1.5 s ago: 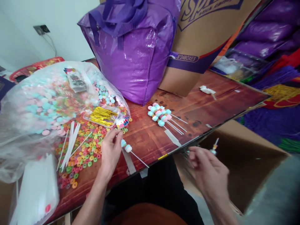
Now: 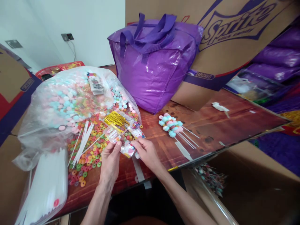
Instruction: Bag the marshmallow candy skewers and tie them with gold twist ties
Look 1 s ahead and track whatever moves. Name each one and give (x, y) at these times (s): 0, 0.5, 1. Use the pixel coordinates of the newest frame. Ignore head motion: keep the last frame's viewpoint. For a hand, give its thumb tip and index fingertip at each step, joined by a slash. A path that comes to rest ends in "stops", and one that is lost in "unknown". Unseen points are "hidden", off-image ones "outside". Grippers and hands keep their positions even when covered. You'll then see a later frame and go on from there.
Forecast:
clear printed candy wrapper: (120, 141) (127, 129) (112, 137)
left hand: (122, 142)/(122, 140) (126, 136)/(128, 139) (113, 142)/(110, 147)
right hand: (133, 141)/(133, 149) (134, 127)/(132, 122) (130, 119)/(130, 116)

